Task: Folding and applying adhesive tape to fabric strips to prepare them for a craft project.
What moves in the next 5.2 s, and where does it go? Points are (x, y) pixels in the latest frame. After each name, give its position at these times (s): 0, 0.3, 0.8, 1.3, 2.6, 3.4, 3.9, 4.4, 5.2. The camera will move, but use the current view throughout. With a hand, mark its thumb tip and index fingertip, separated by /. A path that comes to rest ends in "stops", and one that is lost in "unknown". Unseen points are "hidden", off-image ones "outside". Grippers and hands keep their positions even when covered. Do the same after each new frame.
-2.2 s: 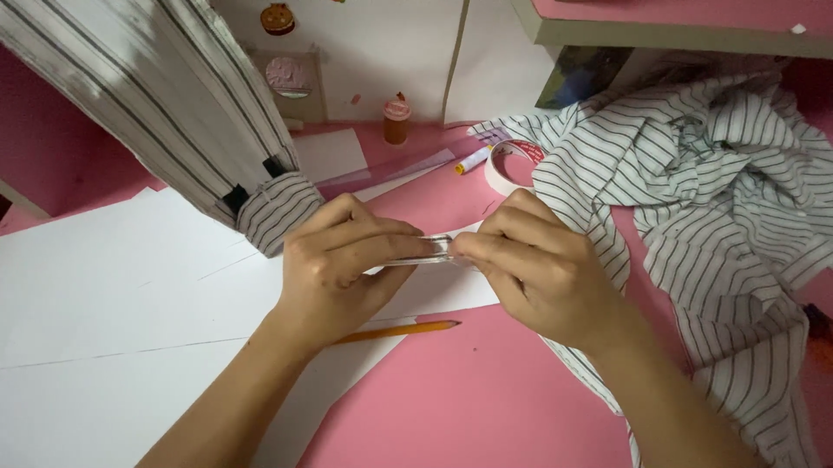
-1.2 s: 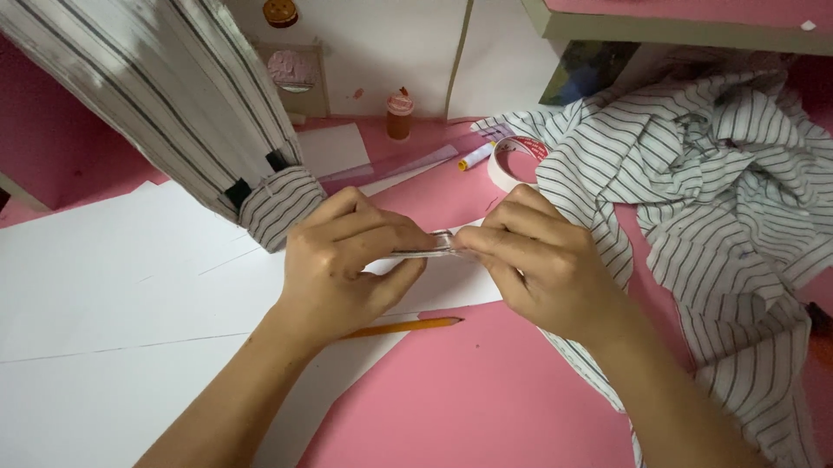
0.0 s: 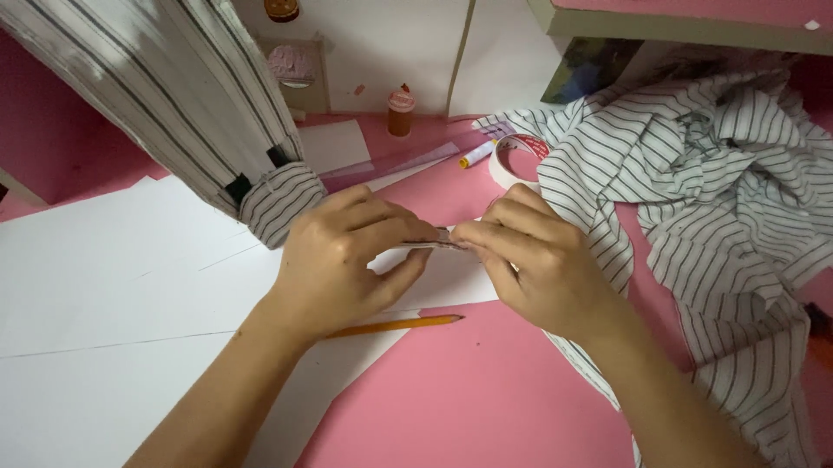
narrow striped fabric strip: (442, 242) (448, 253) (450, 255) (467, 264) (448, 234) (409, 242) (435, 218) (437, 244) (423, 205)
left hand: (422, 238)/(440, 238) (427, 237)/(433, 241) (429, 242)/(437, 236) (435, 252)/(444, 254) (426, 236)/(436, 237) (429, 237)/(433, 252) (419, 221)/(424, 236) (431, 241)/(437, 255) (391, 199)/(401, 209)
right hand: (470, 230)/(458, 234) (469, 236)/(454, 240) (450, 241)/(441, 242) (467, 239)/(457, 235) (450, 238)/(451, 215) (452, 237)/(423, 236) (439, 239)/(460, 183) (459, 242)/(444, 243) (466, 222)/(444, 221)

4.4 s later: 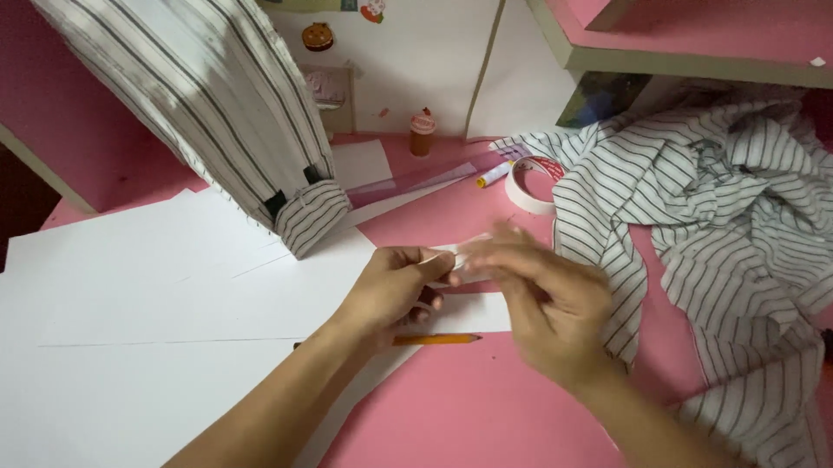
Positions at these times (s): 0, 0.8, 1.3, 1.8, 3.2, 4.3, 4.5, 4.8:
narrow striped fabric strip: (458, 261) (447, 224) (453, 227) (451, 236) (460, 248) (462, 221) (458, 224) (471, 233)
left hand: (453, 259)/(458, 272) (417, 218)/(426, 227) (433, 228)/(439, 235) (452, 240)/(454, 228) (431, 250)/(446, 244) (436, 230)/(445, 232) (433, 228)/(448, 235) (451, 245)/(471, 243)
right hand: (485, 261)/(471, 261) (488, 242)/(468, 241) (478, 246)/(465, 233) (474, 245)/(462, 235) (478, 258)/(461, 248) (468, 253)/(482, 233) (468, 249)/(458, 243) (473, 250)/(457, 248)

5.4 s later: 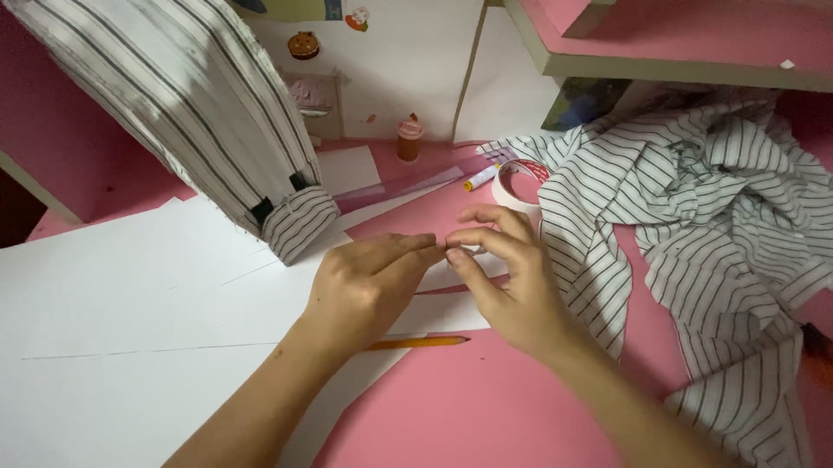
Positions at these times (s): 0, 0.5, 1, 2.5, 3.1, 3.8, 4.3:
narrow striped fabric strip: (445, 250) (461, 259) (472, 284) (451, 258) (453, 259) (452, 281) (450, 279)
left hand: (430, 247)/(442, 251) (439, 266)/(445, 262) (442, 290)/(448, 284) (433, 263)/(439, 276) (437, 262)/(445, 273) (440, 281)/(443, 280) (434, 279)/(442, 279)
right hand: (452, 251)/(443, 242) (458, 241)/(451, 224) (519, 204)/(511, 211) (483, 253)/(462, 256) (483, 255)/(465, 258) (476, 263)/(457, 274) (464, 273)/(452, 258)

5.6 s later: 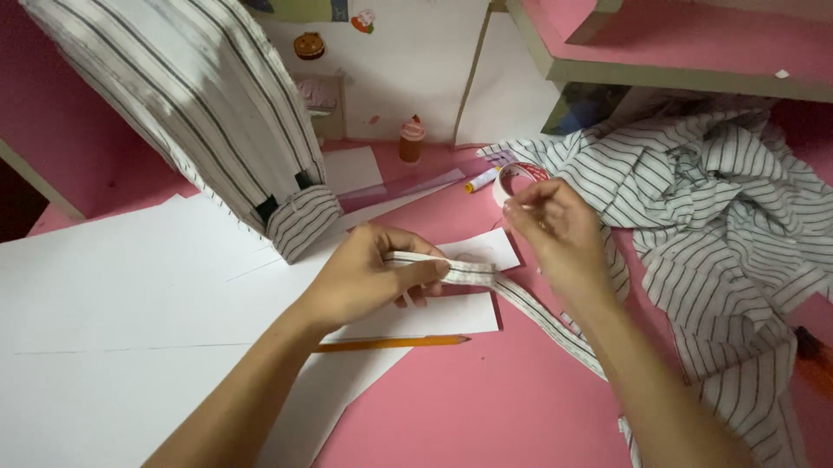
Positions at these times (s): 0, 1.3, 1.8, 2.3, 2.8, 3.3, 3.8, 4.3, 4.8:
narrow striped fabric strip: (471, 274) (433, 255) (430, 224) (443, 246) (441, 244) (441, 244) (460, 241) (448, 226) (458, 233)
sewing needle with thread: hidden hidden (463, 235) (457, 240) (450, 244) (450, 244) (447, 241) (443, 239) (440, 231)
left hand: (443, 271)/(446, 274) (435, 254)/(440, 259) (403, 229)/(409, 226) (431, 247)/(434, 240) (440, 249)/(435, 239) (444, 250)/(437, 237) (439, 254)/(448, 252) (430, 240)/(435, 242) (420, 246)/(437, 245)
right hand: (505, 208)/(524, 198) (447, 271)/(431, 278) (456, 259)/(436, 260) (465, 252)/(454, 243) (462, 256)/(452, 253) (465, 255)/(450, 249) (465, 255)/(452, 256) (455, 251)/(446, 245) (503, 221)/(496, 213)

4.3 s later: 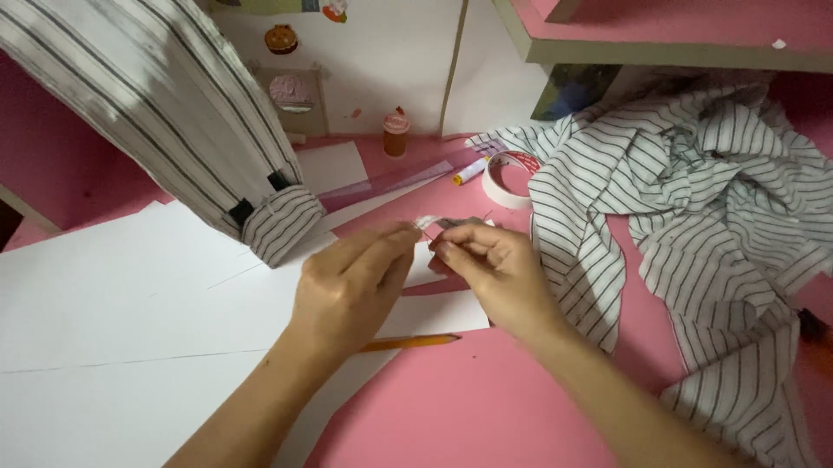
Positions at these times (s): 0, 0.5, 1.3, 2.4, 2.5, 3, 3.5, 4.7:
narrow striped fabric strip: (429, 222) (442, 229) (459, 267) (454, 279) (457, 283) (456, 280) (455, 279) (444, 264)
left hand: (411, 237)/(417, 240) (404, 244)/(421, 242) (444, 264)/(446, 263) (429, 274)/(438, 268) (432, 276)/(443, 267) (428, 274)/(437, 262) (417, 268)/(429, 263) (415, 262)/(427, 264)
right hand: (441, 247)/(432, 241) (488, 214)/(481, 206) (465, 222)/(457, 235) (513, 189)/(518, 190) (501, 197)/(497, 193) (537, 173)/(520, 170) (471, 234)/(461, 222) (468, 252)/(448, 254)

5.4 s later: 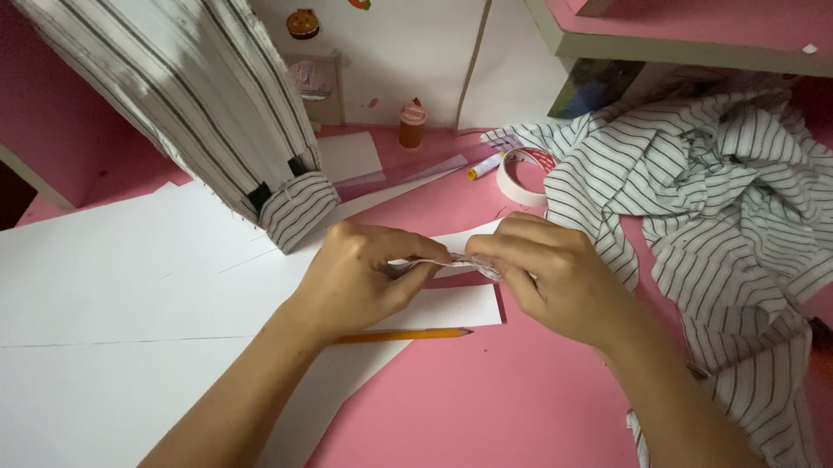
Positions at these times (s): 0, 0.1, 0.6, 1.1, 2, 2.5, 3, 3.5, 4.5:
narrow striped fabric strip: (466, 263) (466, 263) (467, 266) (474, 277) (482, 277) (480, 272) (465, 247) (429, 249) (451, 252)
left hand: (431, 265)/(448, 260) (433, 264)/(449, 261) (432, 265)/(448, 266) (438, 271)/(461, 270) (448, 270)/(458, 261) (455, 264)/(459, 258) (446, 247)/(447, 242) (446, 255)/(448, 258) (439, 253)/(442, 254)
right hand: (492, 251)/(462, 250) (495, 248)/(462, 251) (494, 248)/(463, 255) (499, 250)/(464, 258) (486, 258)/(472, 251) (468, 248)/(459, 249) (452, 249)/(451, 234) (462, 251)/(447, 271) (498, 219)/(478, 223)

